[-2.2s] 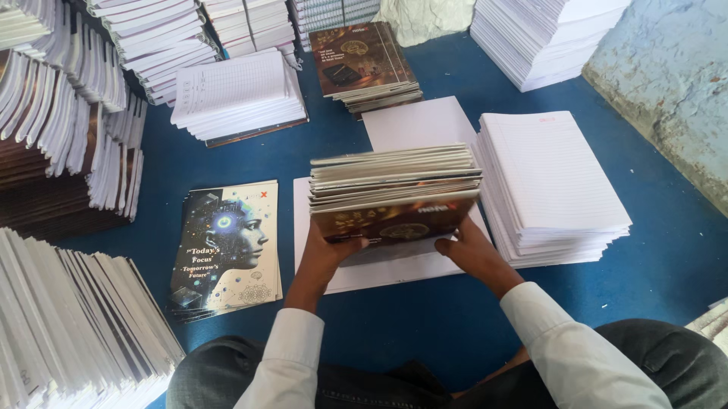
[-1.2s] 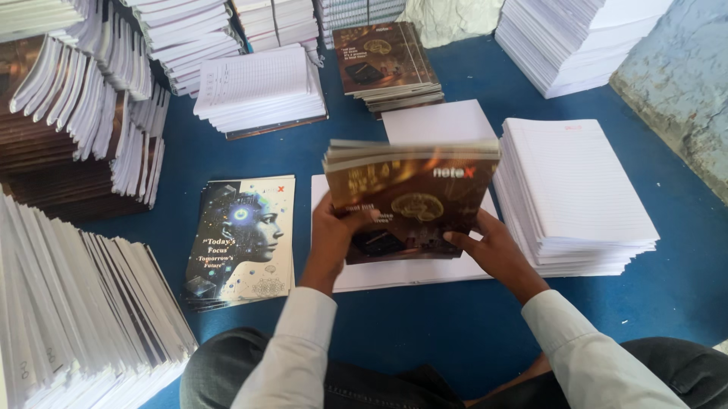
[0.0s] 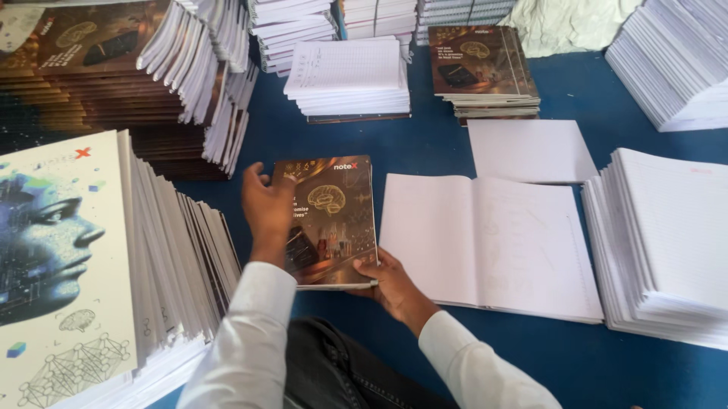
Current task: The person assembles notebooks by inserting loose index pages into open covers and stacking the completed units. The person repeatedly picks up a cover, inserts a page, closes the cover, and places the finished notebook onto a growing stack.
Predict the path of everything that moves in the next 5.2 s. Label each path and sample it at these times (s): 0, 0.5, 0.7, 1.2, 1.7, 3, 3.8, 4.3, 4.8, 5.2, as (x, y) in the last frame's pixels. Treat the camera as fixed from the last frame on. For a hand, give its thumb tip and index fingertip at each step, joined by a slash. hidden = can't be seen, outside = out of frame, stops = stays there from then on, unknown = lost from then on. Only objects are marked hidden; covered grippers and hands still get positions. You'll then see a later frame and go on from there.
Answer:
folded white index sheet: (483, 242) (483, 242) (483, 242) (483, 242) (486, 246) (486, 242) (472, 245) (512, 245) (499, 233) (500, 231)
bundle of ruled pages: (680, 225) (680, 225) (680, 225) (680, 225) (694, 234) (661, 239) (550, 221) (557, 239) (559, 230) hidden
left hand: (291, 178)/(257, 166) (361, 210)/(352, 204) (373, 217)/(369, 215) (413, 261)/(400, 250) (410, 271)/(384, 253) (403, 234)/(403, 236) (439, 244)/(440, 230) (455, 249)/(447, 234) (446, 229)/(458, 229) (443, 227)/(454, 229)
right hand: (355, 261)/(354, 246) (347, 280)/(352, 278) (377, 287)/(379, 273) (516, 275)/(516, 259) (643, 273)/(671, 260) (685, 271)/outside (601, 253)/(607, 242) (557, 267)/(553, 252) (548, 266)/(538, 248) (548, 269)/(540, 246)

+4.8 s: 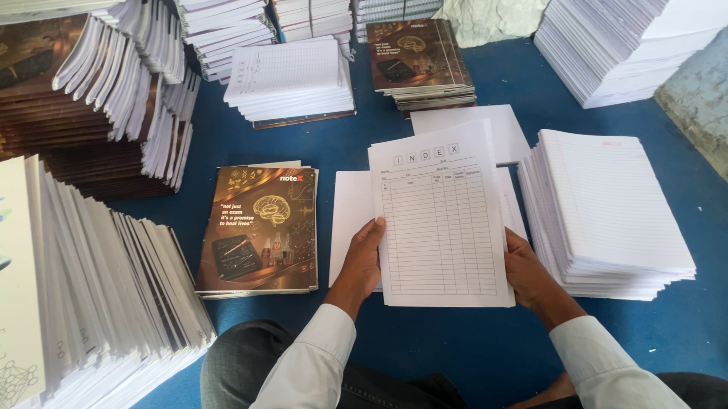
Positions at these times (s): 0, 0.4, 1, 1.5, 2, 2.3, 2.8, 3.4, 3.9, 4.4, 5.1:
brown noteX cover: hidden hidden hidden hidden hidden hidden (263, 230) (286, 231) (340, 225) (390, 237) (403, 223)
folded white index sheet: (439, 218) (440, 217) (436, 218) (436, 206) (428, 219) (430, 225) (441, 228) (446, 229) (439, 229) (463, 233) (478, 216)
left hand: (382, 219)/(397, 219) (380, 218)/(395, 219) (392, 224)/(401, 225) (392, 221)/(401, 214) (387, 224)/(394, 220) (375, 218)/(384, 226) (315, 257)/(292, 239) (339, 247)/(325, 248) (384, 239)/(372, 241) (409, 244)/(405, 236) (373, 227)/(351, 212)
right hand: (479, 244)/(471, 228) (479, 246)/(473, 226) (473, 249)/(466, 230) (506, 215)/(478, 209) (466, 246)/(462, 236) (466, 247)/(465, 228) (474, 248)/(477, 228) (479, 249)/(479, 230) (470, 248)/(470, 231) (466, 253)/(466, 237) (474, 244)/(469, 228)

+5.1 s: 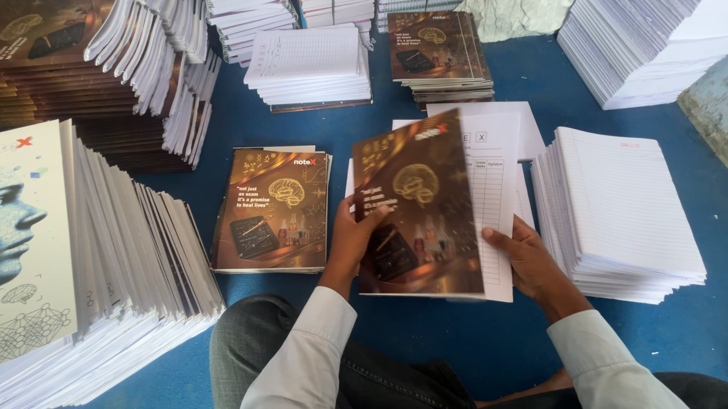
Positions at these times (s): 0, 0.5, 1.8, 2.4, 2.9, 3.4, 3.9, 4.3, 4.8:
brown noteX cover: (416, 207) (439, 211) (441, 214) (411, 185) (324, 126) (10, 153) (1, 230) (16, 233) outside
left hand: (387, 209)/(366, 194) (382, 204)/(383, 188) (388, 206)/(389, 194) (357, 181)/(359, 167) (339, 197)/(344, 187) (341, 197)/(350, 203) (337, 195)/(346, 201) (337, 195)/(346, 202) (337, 201)/(343, 206)
right hand: (485, 232)/(481, 216) (485, 237)/(474, 220) (484, 237)/(478, 220) (461, 243)/(454, 231) (393, 200)/(378, 191) (84, 223)/(86, 204) (18, 274)/(54, 228) (52, 280)/(120, 244) (67, 260)/(144, 192)

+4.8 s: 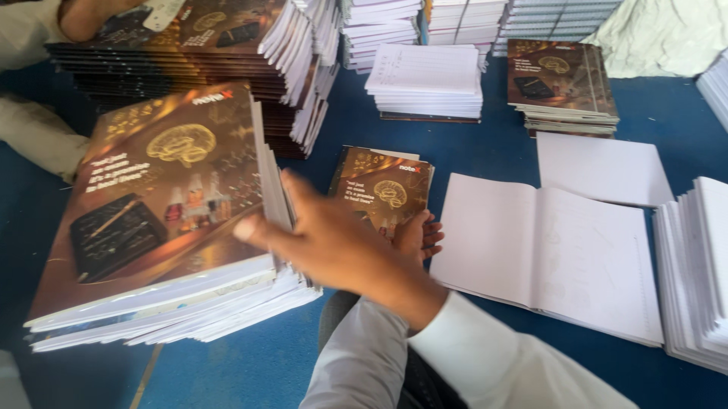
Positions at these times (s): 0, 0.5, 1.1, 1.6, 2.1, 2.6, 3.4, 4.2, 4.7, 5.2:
folded white index sheet: (544, 250) (544, 250) (539, 253) (542, 252) (538, 254) (535, 258) (526, 258) (511, 257) stops
bundle of ruled pages: outside outside outside outside outside outside outside outside outside (616, 252)
left hand: (426, 214)/(430, 219) (435, 241)/(429, 236) (454, 231)/(449, 239) (462, 213)/(455, 237) (470, 245)/(463, 249) (470, 252)/(460, 240) (466, 243)/(464, 231) (463, 231)/(458, 226) (469, 234)/(466, 230) (481, 229)/(476, 225)
right hand: (250, 230)/(294, 182) (464, 250)/(468, 235) (460, 276)/(465, 275) (479, 260)/(491, 275) (484, 281)/(498, 280) (666, 259)/(701, 252) (706, 304)/outside outside outside (624, 274)/(630, 263)

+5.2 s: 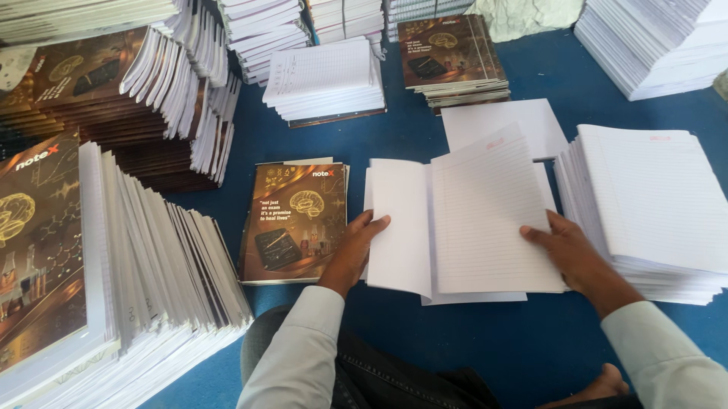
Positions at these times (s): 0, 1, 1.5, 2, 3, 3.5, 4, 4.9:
brown noteX cover: (296, 222) (296, 222) (296, 222) (296, 222) (296, 222) (296, 222) (296, 222) (319, 216)
folded white index sheet: (423, 233) (454, 224) (451, 221) (451, 219) (454, 216) (448, 224) (450, 225) (456, 224)
bundle of ruled pages: (496, 216) (513, 235) (510, 233) (510, 233) hidden hidden hidden hidden
left hand: (388, 218)/(389, 213) (394, 214)/(406, 215) (390, 210)/(404, 211) (392, 209)/(405, 211) (405, 213)/(415, 213) (403, 215)/(412, 215) (380, 208)/(385, 222) (359, 224)/(358, 232)
right hand: (524, 231)/(532, 219) (496, 242)/(493, 219) (495, 244)/(490, 222) (496, 245)/(491, 221) (520, 211)/(491, 218) (501, 220)/(482, 225) (487, 245)/(486, 229) (492, 242)/(491, 230)

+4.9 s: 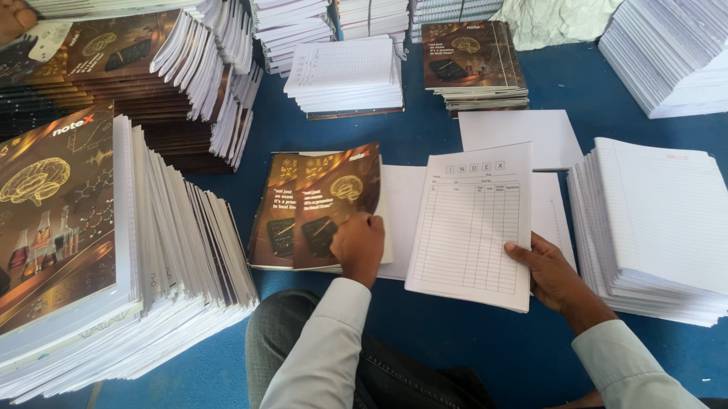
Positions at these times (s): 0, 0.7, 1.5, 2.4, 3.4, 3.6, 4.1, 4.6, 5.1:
brown noteX cover: (337, 207) (423, 217) (451, 200) (469, 219) (476, 217) (471, 215) (467, 207) (454, 198) (435, 172)
folded white index sheet: (472, 225) (493, 225) (521, 202) hidden hidden hidden hidden hidden hidden
left hand: (375, 218)/(373, 226) (472, 247)/(454, 240) (395, 198)/(395, 189) (404, 197)/(413, 183) (418, 200)/(424, 189) (423, 204)/(430, 204) (415, 201)/(422, 198) (405, 196)/(412, 192) (352, 174)/(382, 174)
right hand: (508, 245)/(507, 234) (501, 246)/(499, 237) (521, 237)/(507, 222) (519, 244)/(508, 238) (519, 250)/(511, 248) (518, 251)/(509, 246) (526, 228)/(519, 217) (512, 254)/(503, 239) (502, 225)/(494, 221)

